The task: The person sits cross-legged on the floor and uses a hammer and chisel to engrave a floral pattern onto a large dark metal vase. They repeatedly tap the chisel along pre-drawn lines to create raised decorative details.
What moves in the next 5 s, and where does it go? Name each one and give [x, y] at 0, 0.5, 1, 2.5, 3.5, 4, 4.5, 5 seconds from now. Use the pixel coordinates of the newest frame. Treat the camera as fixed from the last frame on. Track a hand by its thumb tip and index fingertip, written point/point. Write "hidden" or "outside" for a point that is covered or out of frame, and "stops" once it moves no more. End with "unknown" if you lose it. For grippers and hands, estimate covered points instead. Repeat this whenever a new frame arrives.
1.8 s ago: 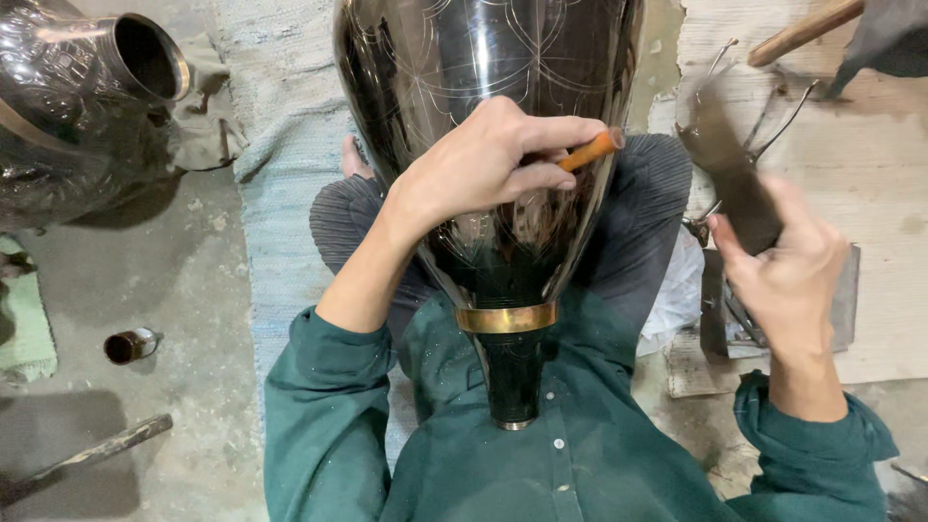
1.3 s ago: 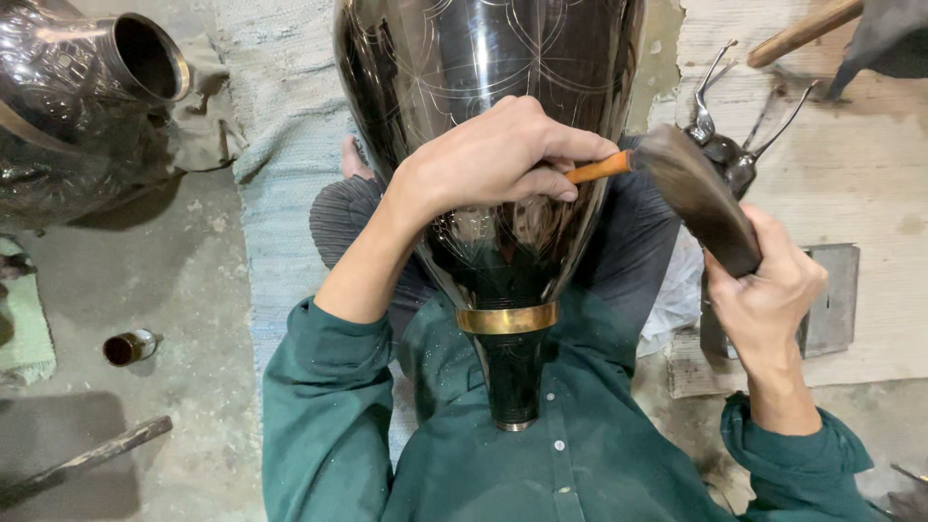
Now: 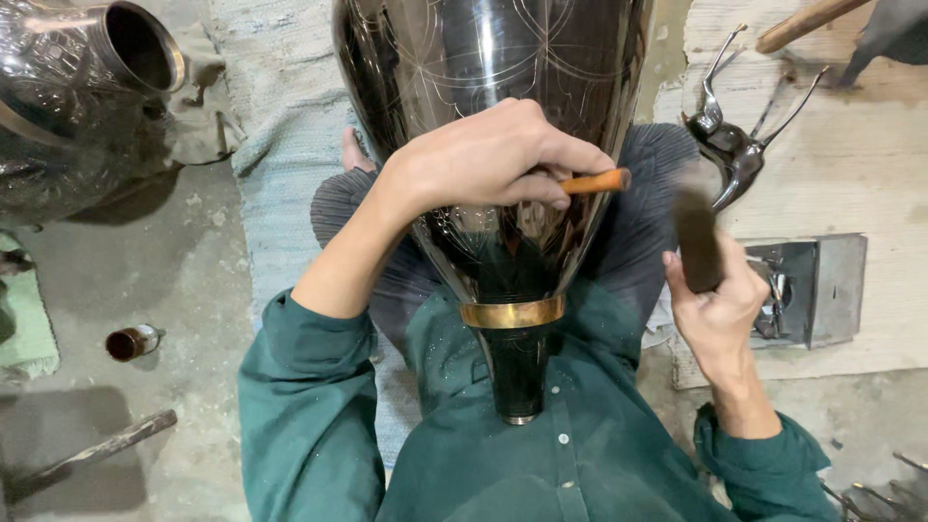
orange-handled chisel: [589, 184] [527, 149] [516, 153] [555, 153] [583, 206] [560, 158] [528, 152] [557, 167]
flat dark wooden mallet: [699, 244] [714, 114] [650, 96] [739, 137] [674, 252] [731, 241] [678, 168] [691, 167]
left hand: [567, 201]/[618, 163] [537, 171]/[540, 113] [525, 179]/[515, 131] [555, 185]/[568, 128] [560, 218]/[608, 194] [557, 186]/[589, 134] [542, 176]/[535, 116] [557, 193]/[573, 132]
right hand: [675, 249]/[696, 247] [734, 170]/[764, 116] [737, 130]/[716, 67] [754, 182]/[773, 148] [675, 270]/[709, 258] [681, 263]/[711, 253] [727, 215]/[729, 163] [760, 205]/[760, 154]

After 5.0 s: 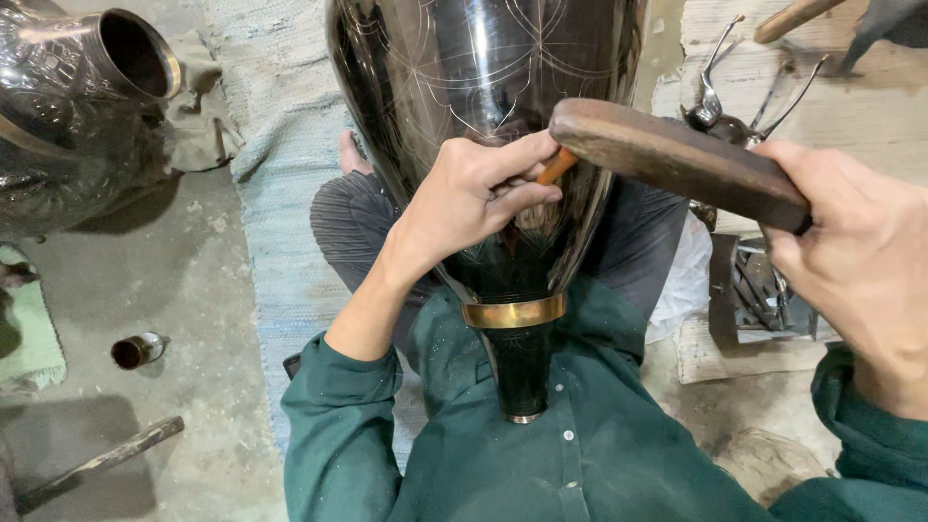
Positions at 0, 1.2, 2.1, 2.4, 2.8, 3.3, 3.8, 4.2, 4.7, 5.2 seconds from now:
orange-handled chisel: [554, 168] [594, 201] [579, 193] [556, 169] [519, 161] [491, 161] [528, 153] [531, 151] [523, 162] [547, 178]
flat dark wooden mallet: [689, 165] [645, 249] [705, 240] [758, 145] [672, 108] [654, 127] [756, 85] [684, 143] [671, 140] [672, 177]
left hand: [555, 194]/[570, 133] [573, 219]/[621, 186] [561, 209]/[604, 168] [549, 195]/[566, 140] [526, 182]/[511, 128] [517, 178]/[492, 135] [536, 180]/[534, 120] [539, 176]/[534, 111] [537, 189]/[531, 133] [550, 202]/[564, 142]
right hand: [760, 202]/[759, 151] [640, 288]/[666, 257] [684, 258]/[719, 234] [728, 213]/[752, 164] [758, 154]/[736, 81] [743, 163]/[728, 93] [740, 172]/[758, 87] [772, 194]/[756, 122] [747, 201]/[735, 124] [749, 221]/[755, 167]

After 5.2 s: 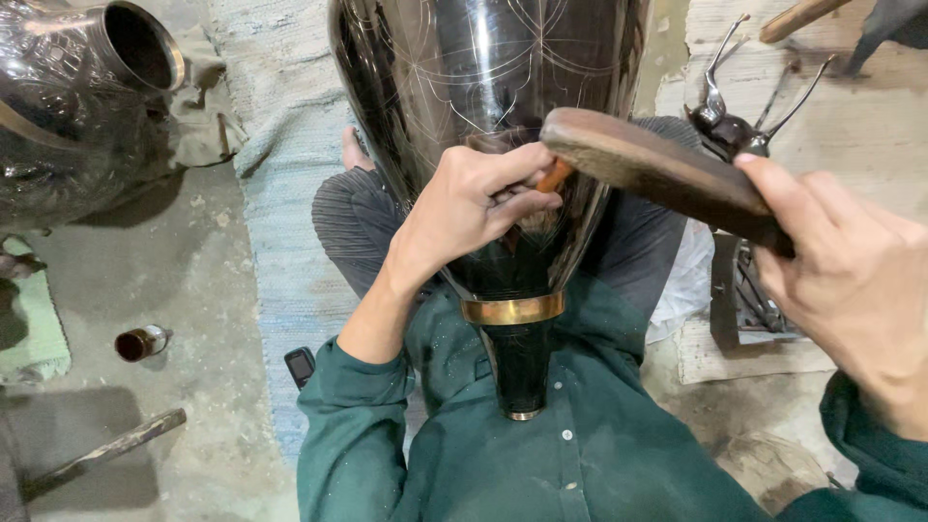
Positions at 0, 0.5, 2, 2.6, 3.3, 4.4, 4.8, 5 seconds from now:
orange-handled chisel: [551, 178] [587, 207] [588, 206] [522, 172] [514, 161] [513, 175] [519, 189] [533, 188]
flat dark wooden mallet: [679, 178] [720, 273] [695, 241] [664, 144] [666, 129] [663, 128] [653, 166] [652, 171]
left hand: [554, 203]/[569, 142] [564, 224]/[613, 182] [560, 225]/[610, 191] [528, 191]/[522, 150] [529, 182]/[512, 130] [526, 190]/[516, 148] [530, 197]/[526, 169] [543, 204]/[534, 177]
right hand: [758, 224]/[765, 169] [690, 286]/[730, 261] [691, 270]/[727, 238] [770, 192]/[745, 111] [772, 185]/[732, 107] [762, 181]/[735, 110] [775, 185]/[736, 114] [766, 214]/[743, 138]

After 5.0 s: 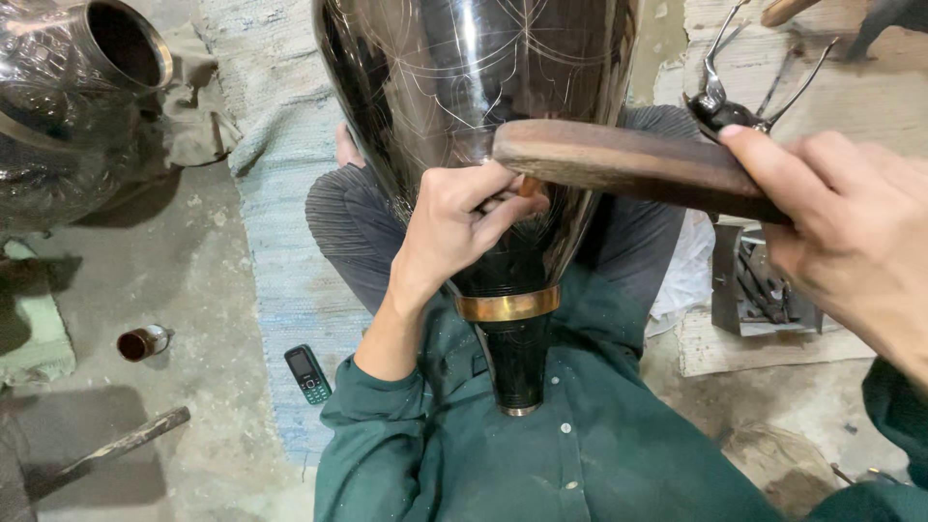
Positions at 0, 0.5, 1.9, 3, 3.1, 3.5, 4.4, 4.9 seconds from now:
orange-handled chisel: [528, 186] [587, 213] [551, 180] [510, 174] [510, 176] [494, 188] [503, 199] [458, 188]
flat dark wooden mallet: [650, 167] [738, 272] [737, 142] [657, 87] [630, 137] [666, 100] [624, 123] [636, 163]
left hand: [538, 202]/[528, 175] [567, 227]/[614, 188] [537, 208]/[556, 163] [517, 189]/[507, 160] [519, 190]/[505, 170] [509, 194]/[493, 161] [521, 206]/[502, 189] [490, 189]/[468, 174]
right hand: [768, 209]/[743, 132] [696, 273]/[739, 245] [726, 213]/[753, 139] [745, 158]/[731, 80] [768, 160]/[716, 89] [763, 162]/[733, 83] [743, 155]/[708, 98] [762, 218]/[725, 131]

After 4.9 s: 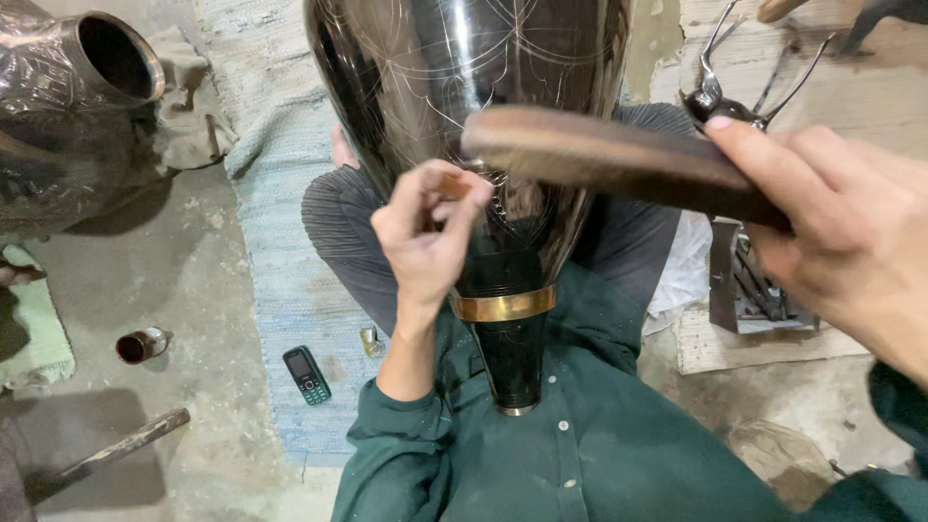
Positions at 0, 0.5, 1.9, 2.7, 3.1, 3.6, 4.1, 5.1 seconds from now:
orange-handled chisel: [455, 188] [579, 130] [501, 139] [478, 170] [523, 136] [598, 160] [586, 123] [481, 157]
flat dark wooden mallet: [635, 162] [679, 183] [634, 72] [543, 107] [648, 93] [753, 183] [658, 201] [654, 144]
left hand: [487, 189]/[465, 175] [570, 164]/[599, 91] [524, 154]/[499, 111] [507, 166]/[473, 153] [541, 157]/[516, 131] [578, 181]/[618, 142] [574, 158]/[608, 80] [507, 165]/[474, 130]
right hand: [763, 218]/[725, 130] [668, 238]/[705, 185] [781, 117]/[714, 64] [749, 114]/[667, 68] [780, 114]/[752, 53] [701, 235]/[751, 199] [678, 251]/[698, 202] [708, 207]/[704, 134]

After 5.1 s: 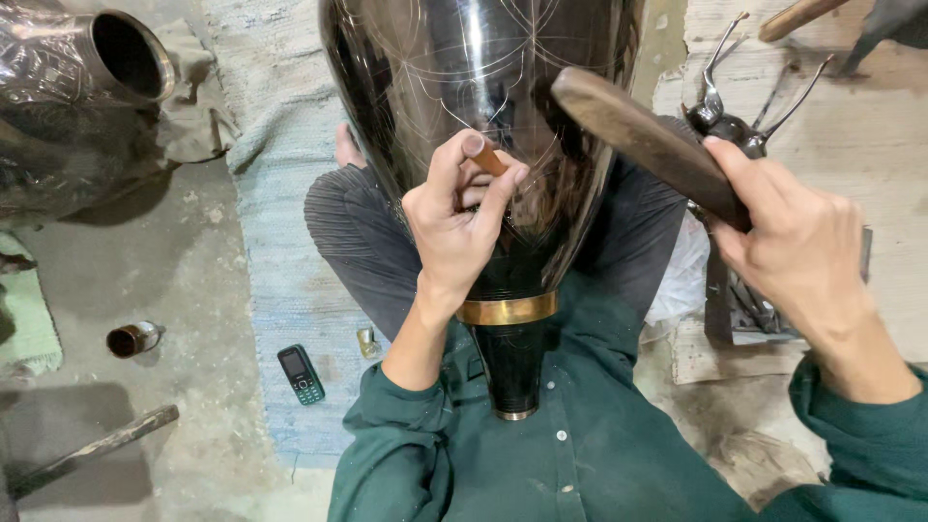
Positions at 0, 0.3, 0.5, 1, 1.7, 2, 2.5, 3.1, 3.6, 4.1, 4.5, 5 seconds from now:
orange-handled chisel: [489, 160] [486, 161] [489, 175] [567, 147] [552, 144] [523, 129] [542, 145] [499, 156] [479, 193] [449, 178] [520, 144] [520, 149]
flat dark wooden mallet: [660, 152] [646, 113] [615, 138] [734, 136] [716, 133] [709, 129] [689, 135] [653, 74] [538, 138] [626, 138] [671, 129] [674, 131]
left hand: [515, 169]/[483, 132] [513, 168]/[480, 135] [510, 171]/[487, 146] [564, 178]/[578, 118] [557, 176]/[555, 125] [537, 158]/[534, 96] [550, 169]/[557, 109] [520, 170]/[496, 136] [506, 188]/[482, 188] [487, 172]/[461, 157] [532, 175]/[526, 115] [532, 177]/[522, 126]
right hand: [711, 216]/[710, 143] [770, 137]/[734, 70] [792, 120]/[741, 68] [806, 212]/[811, 123] [804, 188]/[802, 115] [786, 190]/[778, 118] [791, 191]/[765, 112] [798, 129]/[765, 45] [735, 138]/[663, 73] [773, 162]/[736, 94] [776, 186]/[741, 113] [786, 196]/[755, 115]

